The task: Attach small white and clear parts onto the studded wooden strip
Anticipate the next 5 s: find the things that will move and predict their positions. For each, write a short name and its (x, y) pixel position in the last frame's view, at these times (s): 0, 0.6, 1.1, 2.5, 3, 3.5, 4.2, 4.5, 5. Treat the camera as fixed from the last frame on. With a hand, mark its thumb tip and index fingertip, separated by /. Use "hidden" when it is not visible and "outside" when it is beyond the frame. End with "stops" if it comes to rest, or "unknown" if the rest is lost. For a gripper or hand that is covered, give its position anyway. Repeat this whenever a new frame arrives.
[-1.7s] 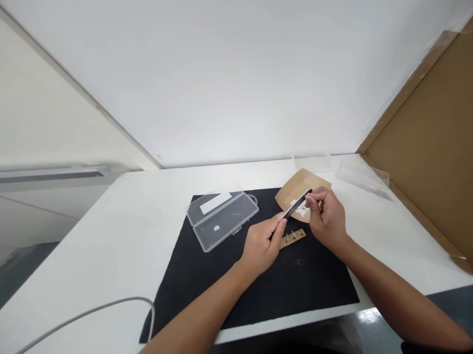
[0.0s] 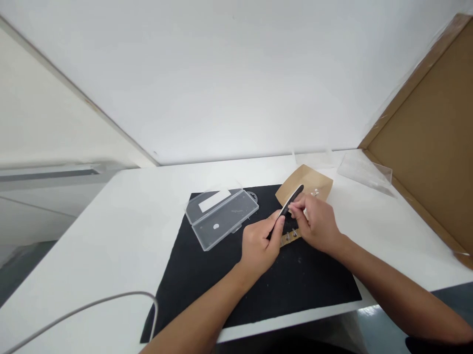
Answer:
small clear nail tip: (290, 206) (288, 208) (292, 201) (306, 197) (304, 193) (299, 193) (297, 194) (297, 190) (292, 200)
right hand: (294, 201)/(297, 207) (293, 200)/(297, 206) (294, 199)/(298, 205) (307, 197)/(310, 202) (306, 193)/(307, 199) (300, 194)/(303, 201) (297, 196)/(301, 203) (297, 195)/(300, 202) (294, 201)/(298, 208)

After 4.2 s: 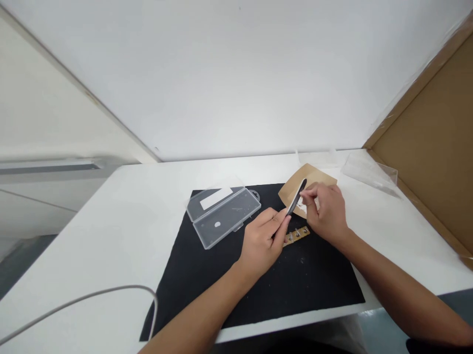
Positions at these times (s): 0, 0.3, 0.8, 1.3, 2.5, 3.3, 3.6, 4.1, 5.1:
black curved nail file: (293, 203) (293, 203) (290, 200) (246, 189) (242, 204) stops
studded wooden strip: (295, 236) (295, 236) (295, 236) (295, 236) (291, 234) (291, 234) (291, 233) (290, 233) (318, 274)
small clear nail tip: (301, 194) (300, 190) (295, 199) (305, 211) (304, 228) (304, 228) (304, 228) hidden hidden
left hand: (286, 220)/(296, 210) (286, 220)/(296, 213) (284, 217)/(292, 210) (246, 195)/(244, 188) (300, 249)/(296, 228) (298, 247)/(290, 234) (298, 247)/(289, 235) (298, 246)/(289, 235) (305, 263)/(308, 247)
right hand: (301, 196)/(304, 202) (300, 195)/(303, 201) (297, 200)/(302, 208) (307, 211)/(312, 216) (308, 234)/(310, 234) (308, 229)/(310, 234) (307, 229)/(309, 234) (308, 227)/(314, 237) (322, 258)/(323, 236)

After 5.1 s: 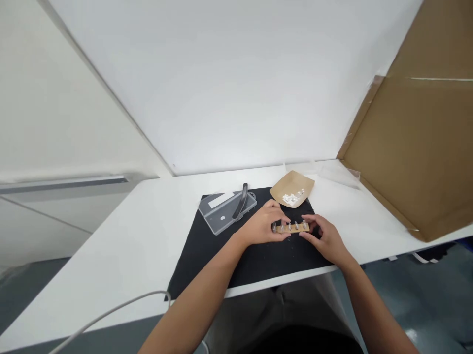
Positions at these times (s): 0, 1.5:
studded wooden strip: (292, 228) (339, 221)
left hand: (289, 234)/(290, 223) (298, 254)/(300, 224)
right hand: (301, 232)/(303, 218) (343, 227)/(344, 221)

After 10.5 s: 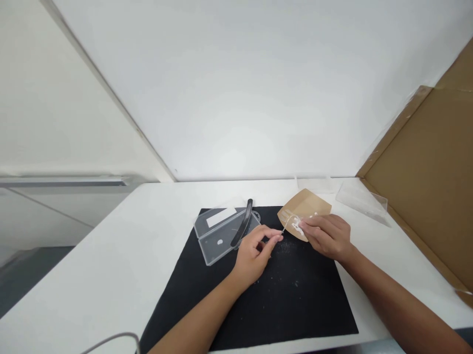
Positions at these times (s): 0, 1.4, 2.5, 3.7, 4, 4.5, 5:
clear plastic sprue of nail tips: (291, 222) (295, 222) (298, 221) (299, 219) (298, 220) (296, 221) (300, 215)
right hand: (303, 227)/(299, 230) (308, 214)/(308, 205) (310, 213)/(306, 208) (314, 212)/(314, 213) (310, 218)/(309, 213) (310, 213)/(309, 215) (314, 205)/(315, 205)

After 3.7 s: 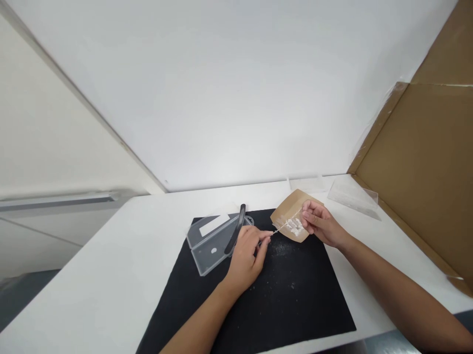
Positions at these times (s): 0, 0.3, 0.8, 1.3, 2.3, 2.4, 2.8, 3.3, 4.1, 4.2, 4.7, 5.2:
black curved nail file: (238, 229) (238, 229) (238, 229) (238, 229) (238, 229) (238, 229) (238, 229) (238, 229) (239, 225) (239, 226) (239, 223) (258, 223)
clear plastic sprue of nail tips: (288, 221) (287, 223) (286, 224) (289, 218) (304, 201) (315, 193) (365, 183) (370, 186) (372, 192) (372, 192) (374, 197) (374, 197)
left hand: (266, 239)/(272, 235) (267, 240)/(273, 235) (268, 241)/(274, 236) (266, 237)/(271, 233) (267, 239)/(269, 223) (266, 238)/(267, 225) (267, 240)/(271, 237) (266, 238)/(269, 235) (243, 226)/(235, 218) (244, 226)/(233, 220) (242, 229)/(239, 225) (254, 230)/(258, 225)
right hand: (304, 213)/(305, 214) (300, 219)/(300, 214) (300, 214)/(300, 216) (305, 206)/(306, 205) (317, 198)/(314, 197) (325, 192)/(324, 191) (373, 179)/(376, 179) (380, 185)/(395, 180) (367, 182)/(367, 182) (360, 183)/(360, 184) (321, 202)/(325, 207) (310, 215)/(306, 216)

